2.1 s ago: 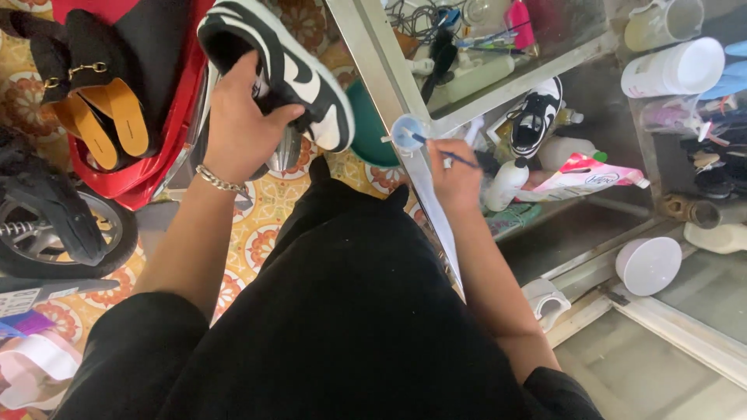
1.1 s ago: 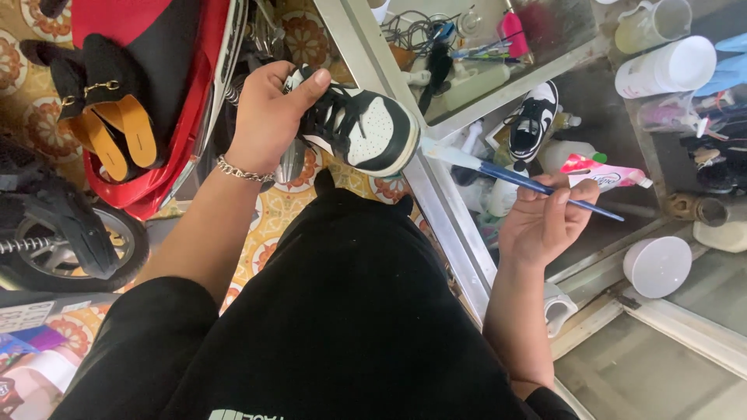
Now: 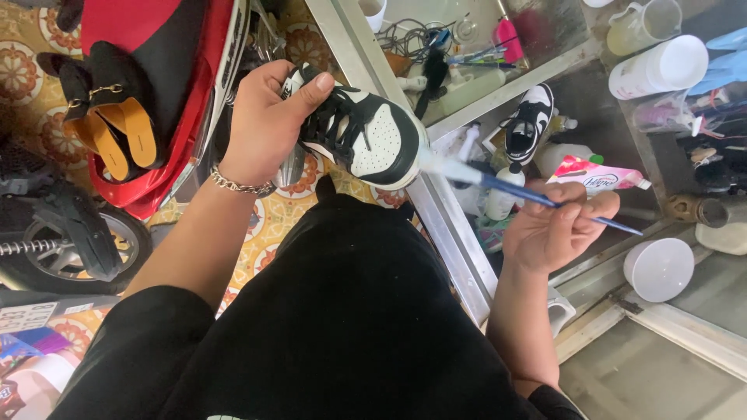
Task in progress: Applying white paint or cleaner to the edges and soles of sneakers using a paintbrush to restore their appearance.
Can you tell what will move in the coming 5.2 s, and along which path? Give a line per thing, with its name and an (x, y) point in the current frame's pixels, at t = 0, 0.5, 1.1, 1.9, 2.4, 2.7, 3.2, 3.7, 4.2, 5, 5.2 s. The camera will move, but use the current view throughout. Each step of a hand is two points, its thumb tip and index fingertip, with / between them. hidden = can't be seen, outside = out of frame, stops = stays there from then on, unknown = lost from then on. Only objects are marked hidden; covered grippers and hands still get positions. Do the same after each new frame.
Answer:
black and white sneaker: (353, 131) (352, 140) (347, 149) (338, 127) (336, 125) (318, 115) (280, 72) (288, 87) (337, 98) (377, 126) (385, 129)
blue-handled paintbrush: (529, 196) (522, 209) (509, 178) (501, 201) (512, 181) (494, 177) (426, 144) (475, 145) (511, 153) (549, 172) (564, 154)
left hand: (332, 76)/(271, 100) (328, 83)/(264, 106) (330, 98)/(280, 117) (312, 78)/(257, 108) (309, 81)/(255, 109) (289, 74)/(243, 109) (280, 115)/(269, 97) (266, 88)/(264, 117) (317, 86)/(245, 107) (346, 119)/(290, 147) (354, 125)/(311, 154)
right hand: (571, 204)/(582, 211) (562, 213)/(575, 216) (545, 179)/(550, 188) (540, 205)/(554, 211) (551, 189)/(563, 201) (532, 187)/(546, 189) (419, 139)/(421, 142) (476, 133)/(482, 144) (546, 167)/(561, 175) (588, 179)/(599, 188) (601, 168)/(610, 177)

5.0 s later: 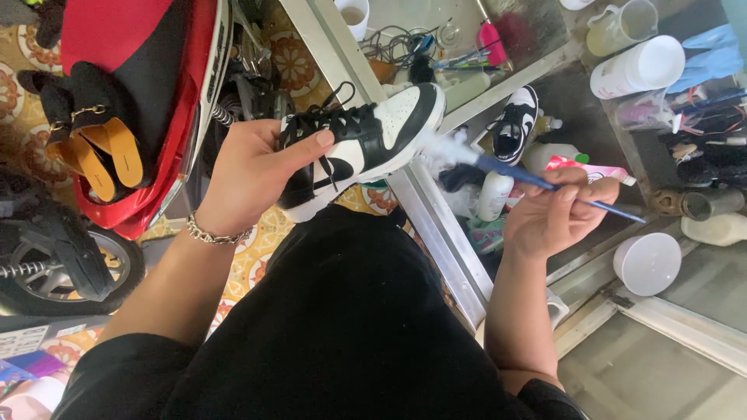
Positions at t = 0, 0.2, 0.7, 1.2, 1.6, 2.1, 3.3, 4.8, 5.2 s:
black and white sneaker: (360, 146) (365, 148) (349, 93) (317, 8) (324, 8) (310, 31) stops
black and white sneaker: (514, 124) (514, 124) (514, 124) (514, 124) (514, 124) (514, 124) (481, 70) (362, 108) (390, 108)
blue-handled paintbrush: (532, 180) (546, 161) (558, 149) (573, 201) (569, 220) (604, 241) (578, 221) (480, 191) (493, 209)
left hand: (329, 137)/(275, 168) (338, 143)/(296, 174) (312, 97)/(302, 123) (304, 24)/(294, 44) (319, 29)/(311, 41) (476, 120)/(481, 109) (463, 77)/(447, 73) (334, 126)/(329, 156) (360, 135)/(349, 169)
right hand: (570, 186)/(581, 194) (582, 174)/(591, 183) (589, 170)/(583, 180) (591, 215)/(591, 224) (587, 237)/(587, 249) (621, 270)/(611, 278) (594, 237)/(602, 245) (519, 195)/(529, 202) (529, 217)/(539, 226)

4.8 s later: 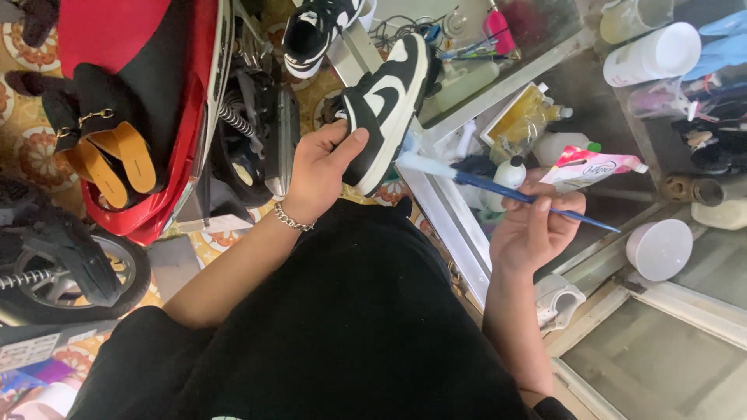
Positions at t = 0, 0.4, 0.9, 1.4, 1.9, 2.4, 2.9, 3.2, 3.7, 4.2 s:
black and white sneaker: (385, 111) (421, 113) (430, 109) (439, 114) (437, 117) (439, 123) (444, 135) (447, 141) (440, 143) (438, 136)
blue-handled paintbrush: (508, 192) (521, 210) (522, 225) (533, 216) (535, 215) (533, 224) (543, 208) (544, 221) (559, 208) (569, 215)
left hand: (359, 130)/(354, 161) (392, 142)/(380, 176) (398, 147)/(390, 181) (406, 156)/(392, 191) (403, 160)/(394, 191) (401, 170)/(387, 204) (398, 181)/(379, 214) (404, 185)/(354, 206) (399, 178)/(349, 200) (397, 173)/(352, 198)
right hand: (548, 196)/(559, 203) (559, 218)/(570, 226) (562, 228)/(573, 234) (573, 209)/(577, 222) (576, 215)/(576, 226) (576, 217)/(573, 231) (593, 207)/(588, 219) (590, 221)/(588, 233) (604, 217)/(605, 227) (607, 226)/(617, 236)

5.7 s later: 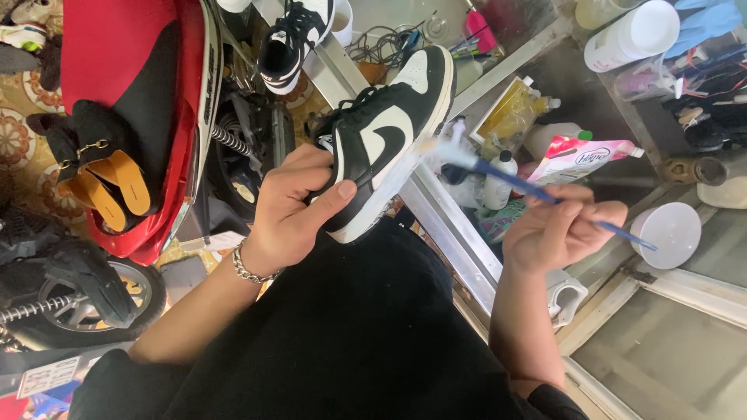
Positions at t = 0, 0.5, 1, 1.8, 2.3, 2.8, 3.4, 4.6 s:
black and white sneaker: (385, 138) (339, 124) (289, 144) (353, 138) (386, 161) (396, 168) (392, 181) (386, 178)
blue-handled paintbrush: (538, 194) (516, 152) (402, 155) (521, 174) (548, 210) (567, 201) (577, 198) (570, 177)
left hand: (348, 182)/(308, 210) (311, 157)/(284, 191) (273, 170)/(270, 202) (312, 177)/(290, 205) (328, 205)/(308, 228) (341, 216)/(294, 230) (331, 232)/(290, 244) (321, 230)/(272, 236)
right hand: (575, 200)/(585, 211) (544, 159)/(553, 168) (393, 148)/(391, 154) (573, 180)/(581, 183) (600, 219)/(612, 227) (611, 215)/(618, 225) (624, 207)/(629, 215) (621, 172)/(603, 191)

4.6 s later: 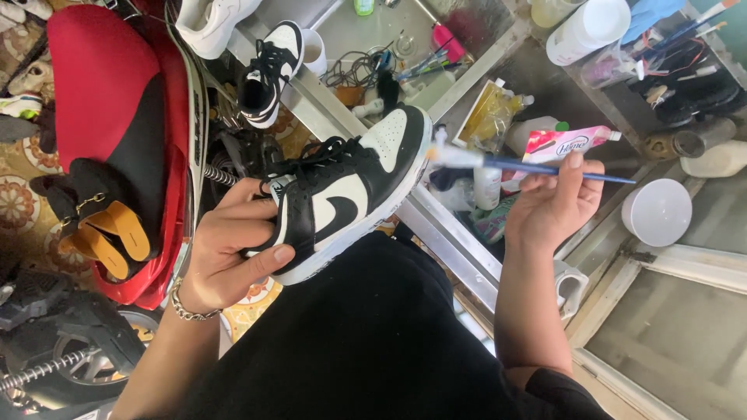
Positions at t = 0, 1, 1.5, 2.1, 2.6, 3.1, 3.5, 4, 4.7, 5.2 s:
black and white sneaker: (347, 192) (249, 172) (255, 189) (303, 165) (330, 173) (324, 180) (323, 185) (311, 184) (256, 160) (210, 153)
blue-handled paintbrush: (531, 168) (398, 167) (398, 164) (457, 177) (486, 193) (488, 201) (486, 203) (483, 189) (459, 159) (379, 172)
left hand: (289, 249)/(246, 261) (237, 190)/(248, 202) (266, 201)/(262, 195) (288, 174)/(296, 187) (315, 191)/(321, 200) (314, 201)/(313, 217) (315, 220)/(310, 232) (304, 210)/(283, 228) (269, 190)/(260, 200) (222, 202)/(214, 199)
right hand: (576, 157)/(564, 177) (388, 162)/(399, 166) (386, 157)/(395, 160) (500, 172)/(507, 174) (528, 189)/(541, 192) (526, 194)/(541, 196) (530, 192)/(540, 196) (519, 182)/(531, 190) (484, 152)/(493, 163) (372, 167)/(372, 172)

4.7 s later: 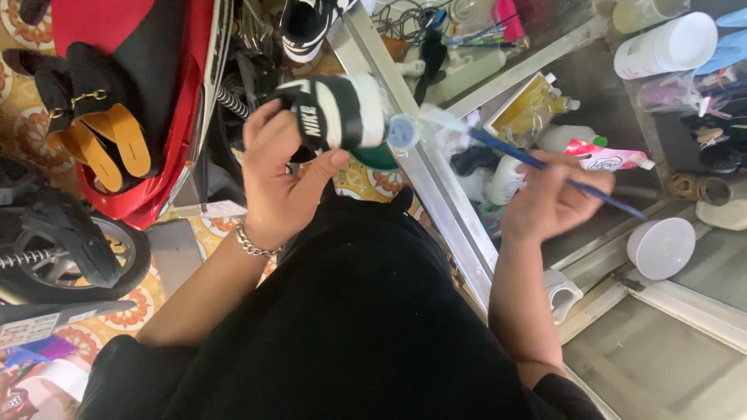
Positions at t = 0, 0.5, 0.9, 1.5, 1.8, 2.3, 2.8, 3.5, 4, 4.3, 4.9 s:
black and white sneaker: (334, 112) (266, 85) (278, 80) (406, 150) (423, 162) (415, 162) (409, 163) (403, 175) (400, 188) (399, 191) (391, 167)
blue-handled paintbrush: (532, 161) (424, 148) (498, 157) (587, 189) (585, 223) (593, 220) (583, 242) (597, 241) (594, 251) (601, 235) (555, 255)
left hand: (343, 151)/(323, 156) (270, 146)/(258, 139) (272, 69)/(256, 94) (435, 103)/(379, 122) (456, 120)/(397, 137) (451, 92)/(388, 111) (444, 84)/(386, 111) (448, 124)/(385, 140) (444, 145)/(381, 153) (441, 145)/(381, 155) (423, 93)/(369, 117)
right hand: (562, 161)/(570, 176) (418, 141)/(417, 146) (514, 155)/(519, 163) (632, 206)/(636, 222) (628, 237)/(642, 247) (629, 245)/(630, 262) (591, 261)/(610, 281) (615, 265)/(630, 279) (618, 274)/(628, 291) (623, 258)/(638, 272) (564, 269)/(588, 285)

